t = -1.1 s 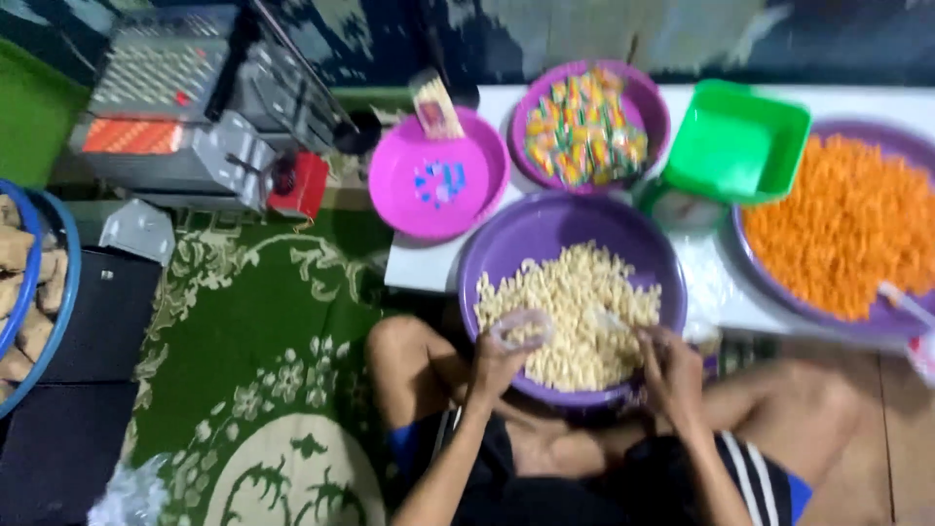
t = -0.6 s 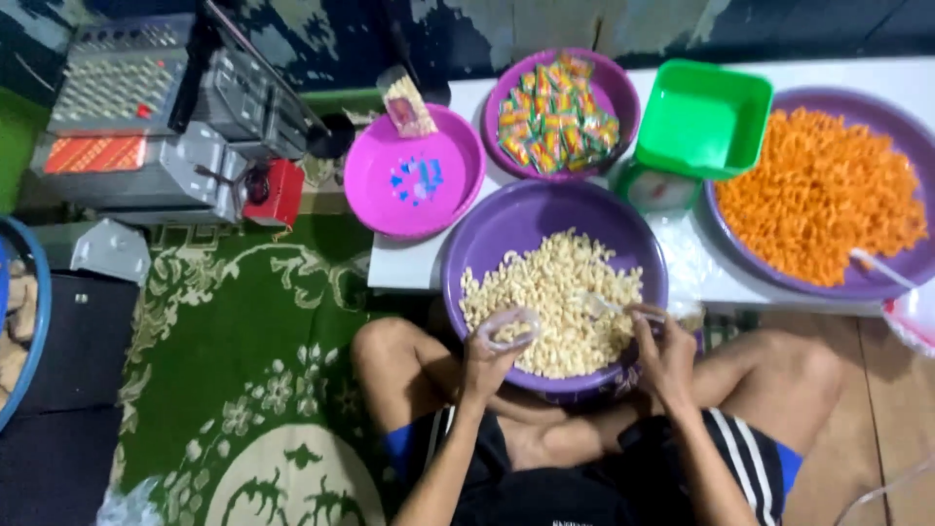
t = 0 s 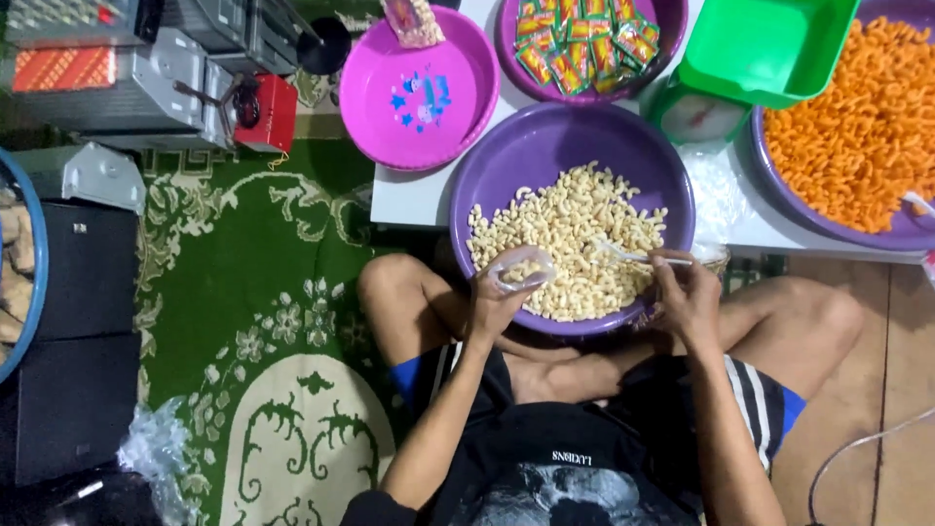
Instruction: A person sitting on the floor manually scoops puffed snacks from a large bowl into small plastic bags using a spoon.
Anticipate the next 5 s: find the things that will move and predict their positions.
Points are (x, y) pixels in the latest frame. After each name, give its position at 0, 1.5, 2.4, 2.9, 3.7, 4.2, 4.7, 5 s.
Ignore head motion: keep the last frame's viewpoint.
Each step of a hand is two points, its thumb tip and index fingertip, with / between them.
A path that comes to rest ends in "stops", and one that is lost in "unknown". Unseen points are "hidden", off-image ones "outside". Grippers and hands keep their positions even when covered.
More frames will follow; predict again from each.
small clear plastic bag: (522, 270) (555, 275) hidden hidden (505, 264) (504, 262) (541, 260) (545, 263)
white plastic spoon: (634, 256) (579, 284) hidden hidden (630, 261) (630, 258) (629, 249) (584, 270)
left hand: (546, 279)/(533, 254) (577, 292)/(576, 257) unknown
right hand: (656, 260)/(650, 252) (610, 308)/(595, 290) unknown

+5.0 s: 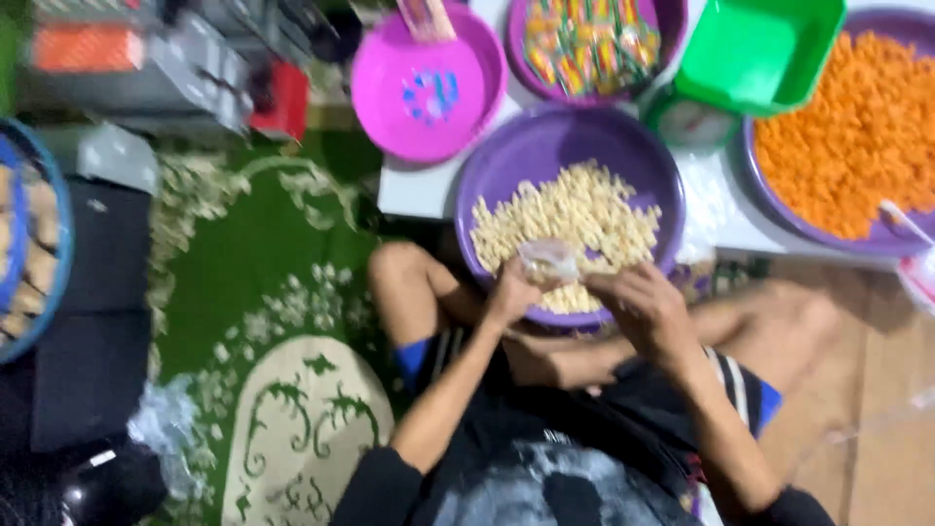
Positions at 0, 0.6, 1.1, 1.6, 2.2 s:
small clear plastic bag: (549, 263) (547, 258) (528, 266) stops
white plastic spoon: (587, 270) (587, 273) (619, 267) stops
left hand: (582, 281)/(564, 247) (537, 274)/(552, 253) (555, 280)/(545, 252) stops
right hand: (608, 291)/(585, 280) (622, 315)/(608, 289) (639, 280)/(632, 267) (639, 273)/(630, 267) (644, 272)/(635, 265)

